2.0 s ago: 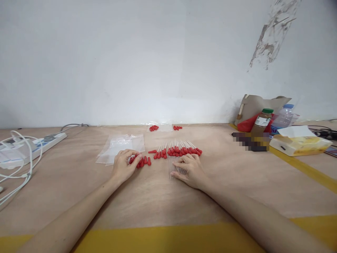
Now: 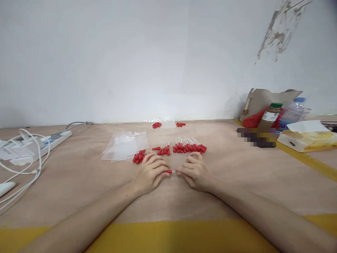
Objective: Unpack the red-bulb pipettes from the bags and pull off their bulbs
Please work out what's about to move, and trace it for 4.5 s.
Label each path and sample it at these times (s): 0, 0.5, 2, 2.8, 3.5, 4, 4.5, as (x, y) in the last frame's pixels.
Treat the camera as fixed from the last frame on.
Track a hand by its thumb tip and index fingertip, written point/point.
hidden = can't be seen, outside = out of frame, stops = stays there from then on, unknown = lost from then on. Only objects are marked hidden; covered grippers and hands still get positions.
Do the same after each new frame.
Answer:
clear glass pipette: (179, 171) (179, 179) (195, 164) (194, 163) hidden hidden hidden
red rubber bulb: (169, 171) (169, 179) (134, 152) stops
clear glass pipette: hidden hidden (163, 145) (170, 137) (176, 170) (179, 176) (193, 160)
red rubber bulb: (159, 153) (159, 153) (159, 153) (165, 143) (163, 170) (168, 177) (150, 163)
left hand: (168, 173)/(170, 172) (165, 178)/(169, 180) (134, 148)/(133, 148) (164, 143)/(161, 146) (165, 171)/(164, 169) (168, 177)/(167, 178) (149, 164)/(154, 162)
right hand: (179, 173)/(175, 173) (182, 177)/(179, 179) (195, 158)/(196, 160) (195, 155)/(194, 156) (176, 173)/(172, 168) (179, 176)/(178, 178) (191, 161)/(188, 161)

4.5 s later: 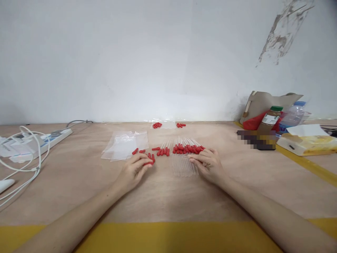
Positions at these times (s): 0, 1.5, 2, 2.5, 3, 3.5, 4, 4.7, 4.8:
clear glass pipette: (194, 161) (171, 165) hidden hidden hidden hidden hidden hidden hidden
clear glass pipette: (163, 145) hidden (172, 148) (180, 167) (180, 171) (193, 166) (184, 152) (169, 163) (168, 162)
red rubber bulb: (159, 153) hidden (156, 155) (169, 167) (170, 170) (161, 168) (135, 140) (136, 146) (141, 147)
left hand: (150, 164)/(154, 162) (162, 151)/(156, 154) (155, 156)/(154, 157) (166, 169)/(165, 170) (169, 171)/(171, 171) (161, 169)/(165, 170) (133, 141)/(134, 137) (140, 144)/(139, 145) (144, 145)/(142, 146)
right hand: (191, 162)/(188, 162) (165, 172)/(168, 163) (187, 147)/(187, 145) (179, 167)/(175, 164) (180, 171)/(176, 170) (187, 166)/(185, 168) (186, 154)/(182, 153) (168, 164)/(172, 164) (166, 167)/(173, 165)

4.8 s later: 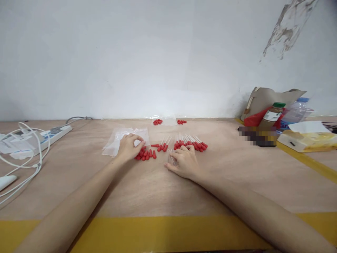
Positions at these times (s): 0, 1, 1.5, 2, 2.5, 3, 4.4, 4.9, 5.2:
clear glass pipette: (164, 141) (170, 139) (181, 160) (181, 168) (180, 172) (189, 150) (168, 162) hidden hidden
red rubber bulb: (160, 148) (163, 146) (169, 162) (170, 167) (169, 172) (136, 139) hidden hidden hidden
left hand: (145, 142)/(143, 142) (162, 146)/(161, 147) (162, 163)/(163, 163) (171, 170)/(172, 166) (169, 171)/(166, 174) (136, 143)/(140, 140) (147, 152)/(146, 152) (163, 148)/(157, 151) (155, 148)/(153, 150)
right hand: (166, 163)/(174, 162) (190, 151)/(188, 151) (180, 164)/(176, 155) (179, 168)/(175, 167) (181, 170)/(177, 171) (192, 152)/(187, 149) (163, 166)/(166, 158) (199, 150)/(194, 153) (194, 154)/(191, 151)

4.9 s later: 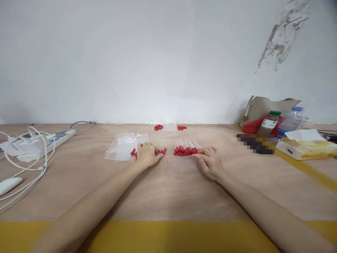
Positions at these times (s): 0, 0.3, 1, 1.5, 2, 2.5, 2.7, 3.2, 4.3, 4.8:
clear glass pipette: (163, 146) (164, 145) (181, 169) (181, 172) (185, 172) (186, 154) (176, 152) (164, 165) hidden hidden
red rubber bulb: (157, 153) (155, 152) (170, 169) (171, 172) (167, 171) (137, 142) (135, 142) (137, 150) hidden hidden
clear glass pipette: hidden (170, 144) (170, 144) (170, 144) (170, 144) (170, 144) (170, 144) (170, 144) hidden (169, 158)
red rubber bulb: (164, 151) (164, 151) (164, 151) (164, 151) (164, 151) (164, 151) (164, 151) (164, 151) (165, 148) (156, 162)
left hand: (163, 153)/(158, 156) (157, 153)/(154, 155) (167, 171)/(167, 168) (172, 172)/(170, 173) (165, 171)/(163, 174) (137, 144)/(139, 139) (134, 144)/(131, 140) (143, 149)/(141, 149) (169, 150)/(163, 150) (155, 162)/(155, 163)
right hand: (198, 156)/(194, 158) (194, 159)/(191, 157) (181, 170)/(179, 167) (181, 172)/(179, 172) (190, 170)/(187, 172) (191, 157)/(185, 154) (176, 153)/(173, 154) (157, 172)/(162, 167) (196, 154)/(198, 161) (181, 166)/(180, 153)

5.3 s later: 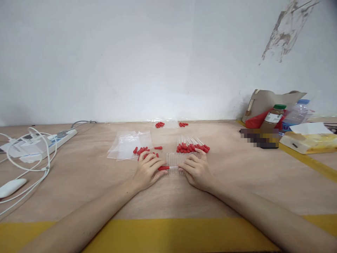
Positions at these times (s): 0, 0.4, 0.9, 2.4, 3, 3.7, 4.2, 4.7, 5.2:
clear glass pipette: (177, 167) (178, 171) (178, 173) (166, 162) hidden hidden hidden hidden hidden
red rubber bulb: (164, 168) (166, 172) (167, 174) (133, 146) hidden hidden hidden hidden hidden
clear glass pipette: hidden hidden hidden hidden hidden (185, 139) (175, 169) (171, 175) (159, 155)
red rubber bulb: hidden hidden hidden hidden hidden hidden (188, 169) (181, 175) (201, 153)
left hand: (166, 171)/(166, 164) (166, 171)/(165, 172) (165, 172)/(165, 174) (136, 145)/(133, 140) (160, 168)/(157, 165) (166, 172)/(163, 169) (166, 170)/(169, 165) (169, 175)/(171, 174) (150, 159)/(155, 155)
right hand: (181, 167)/(179, 167) (184, 169)/(181, 171) (185, 171)/(183, 173) (156, 172)/(163, 168) (186, 139)/(188, 143) (189, 139)/(191, 145) (190, 170)/(192, 171) (185, 174)/(183, 175) (207, 155)/(202, 151)

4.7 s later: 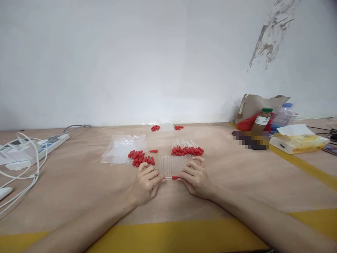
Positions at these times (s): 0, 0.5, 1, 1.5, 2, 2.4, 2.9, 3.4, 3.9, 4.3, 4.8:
clear glass pipette: (165, 179) (154, 158) (156, 160) (159, 167) hidden hidden hidden hidden hidden hidden hidden
red rubber bulb: (176, 178) (195, 155) (203, 156) (199, 159) stops
red-bulb glass pipette: hidden hidden hidden hidden (200, 149) (197, 147) (196, 145) (196, 136) (177, 151) (175, 171) (174, 178)
left hand: (164, 178)/(166, 178) (145, 163)/(150, 159) (152, 164)/(157, 163) (160, 175)/(161, 167) (159, 176)/(159, 170) (153, 175)/(156, 168) (156, 160)/(158, 159) (151, 149)/(150, 149) (156, 149)/(158, 145) (166, 174)/(168, 171) (163, 179)/(166, 179)
right hand: (180, 177)/(178, 178) (201, 157)/(196, 154) (204, 158)/(204, 157) (198, 162)/(198, 162) (201, 150)/(200, 151) (194, 148)/(197, 151) (197, 146)/(198, 150) (204, 143)/(204, 144) (191, 153)/(190, 152) (184, 170)/(181, 168) (181, 177)/(182, 180)

